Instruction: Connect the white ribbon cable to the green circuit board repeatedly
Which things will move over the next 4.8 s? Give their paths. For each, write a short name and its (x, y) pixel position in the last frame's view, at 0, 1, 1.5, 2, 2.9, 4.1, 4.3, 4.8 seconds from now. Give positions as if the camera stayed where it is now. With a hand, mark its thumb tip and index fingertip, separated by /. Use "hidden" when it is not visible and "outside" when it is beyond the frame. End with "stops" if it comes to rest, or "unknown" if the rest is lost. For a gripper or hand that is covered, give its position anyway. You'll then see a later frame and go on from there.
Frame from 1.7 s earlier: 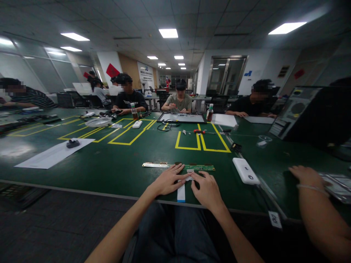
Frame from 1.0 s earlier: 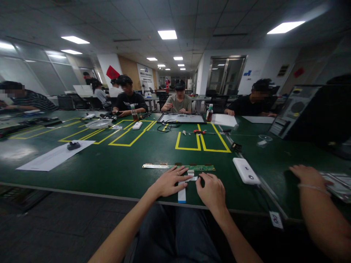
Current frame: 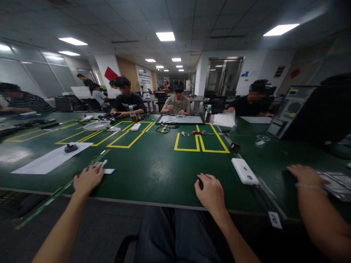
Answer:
white ribbon cable: (103, 169) (97, 170) (107, 171) (127, 176) (176, 189) stops
left hand: (104, 167)/(103, 163) (95, 170)/(88, 171) (104, 169)/(96, 164) unknown
right hand: (200, 181)/(197, 176) (200, 181)/(197, 176) (199, 181)/(197, 176) (199, 181)/(197, 175) (194, 186)/(188, 181) (192, 189)/(185, 183) stops

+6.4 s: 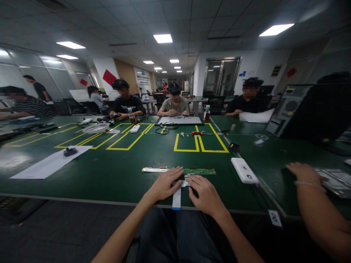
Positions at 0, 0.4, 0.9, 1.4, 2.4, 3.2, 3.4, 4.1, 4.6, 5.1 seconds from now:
left hand: (181, 181)/(185, 171) (183, 185)/(186, 172) (183, 185)/(187, 175) (184, 185)/(187, 175) (183, 185)/(188, 175) (183, 184)/(188, 175) (183, 184)/(188, 175) (184, 183)/(189, 176) stops
right hand: (191, 189)/(185, 181) (192, 187)/(186, 180) (193, 185)/(187, 179) (193, 185)/(189, 178) (193, 184)/(189, 177) (193, 186)/(187, 179) (193, 185)/(187, 178) (193, 185)/(188, 179) (197, 183)/(193, 181) (197, 184)/(195, 186)

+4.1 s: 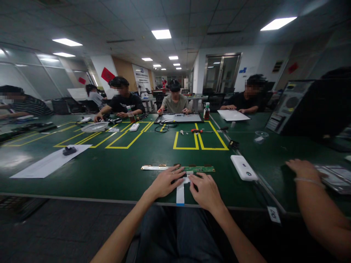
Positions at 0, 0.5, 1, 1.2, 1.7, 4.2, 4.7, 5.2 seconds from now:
long green circuit board: (178, 169) (179, 168) (176, 167) (159, 166) (83, 181) (75, 182) stops
white ribbon cable: (181, 187) (181, 187) (181, 186) (172, 178) (113, 171) (101, 173) (105, 173) (117, 175)
left hand: (183, 181)/(188, 173) (183, 183)/(191, 175) (183, 182)/(190, 174) (172, 175)/(176, 167) (112, 171)/(112, 164) (98, 171)/(96, 166) (104, 172)/(95, 170) (117, 176)/(118, 171)
right hand: (193, 182)/(187, 176) (196, 181)/(192, 179) (196, 182)/(194, 183) stops

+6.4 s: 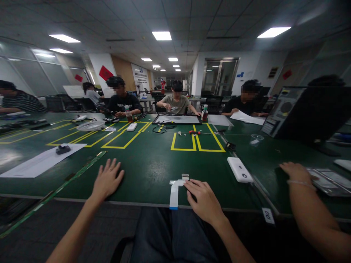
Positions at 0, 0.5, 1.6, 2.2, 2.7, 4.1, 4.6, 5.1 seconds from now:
long green circuit board: (67, 182) (69, 182) (159, 166) (173, 169) stops
left hand: (122, 171)/(120, 164) (87, 175)/(78, 178) (164, 173)/(167, 167) (176, 179)/(181, 170) (177, 183)/(183, 171) (177, 184)/(184, 174) stops

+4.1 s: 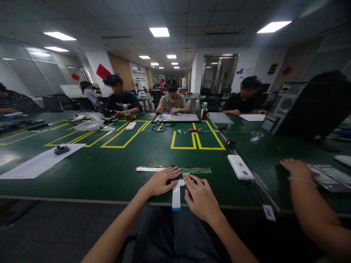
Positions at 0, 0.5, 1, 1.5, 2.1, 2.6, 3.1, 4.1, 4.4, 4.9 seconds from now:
long green circuit board: (174, 170) (173, 170) (173, 170) (173, 169) (173, 170) (173, 170) (173, 170) (174, 169) (168, 168) (86, 176)
white ribbon cable: (177, 189) (177, 189) (177, 189) (177, 189) (178, 189) (178, 189) (177, 189) (178, 190) (174, 187) (107, 173)
left hand: (177, 183)/(184, 173) (177, 182)/(185, 173) (177, 182)/(184, 173) (177, 183)/(184, 172) (178, 182)/(184, 172) (177, 182)/(184, 173) (178, 181)/(185, 174) (183, 189)/(190, 177) (178, 183)/(183, 173) (108, 169)/(109, 164)
right hand: (187, 190)/(182, 177) (187, 190)/(182, 177) (188, 189)/(183, 177) (188, 190)/(184, 178) (188, 189)/(184, 177) (188, 189)/(184, 177) (189, 188)/(185, 176) (197, 185)/(191, 181) stops

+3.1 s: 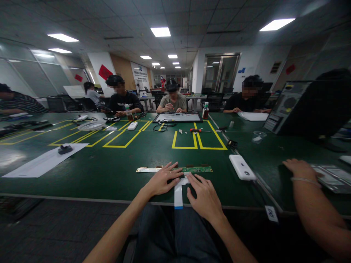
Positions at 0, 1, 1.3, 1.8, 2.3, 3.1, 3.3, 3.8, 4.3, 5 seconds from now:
long green circuit board: (174, 169) (176, 169) (169, 168) (89, 175) (68, 180) (69, 178) stops
white ribbon cable: (179, 188) (180, 189) (175, 187) (110, 173) (91, 175) (95, 173) (96, 172) (140, 173) (179, 183) (180, 183)
left hand: (179, 181)/(186, 174) (184, 188)/(191, 177) (179, 183)/(184, 173) (110, 169)/(111, 163) (88, 170)/(87, 163) unknown
right hand: (191, 188)/(186, 175) (199, 185)/(193, 181) (199, 185)/(193, 182) (198, 185)/(193, 182) (198, 186)/(193, 182) (198, 186)/(192, 183) (198, 186)/(193, 183) (198, 186)/(193, 182) (195, 190)/(188, 179) (192, 190)/(186, 180)

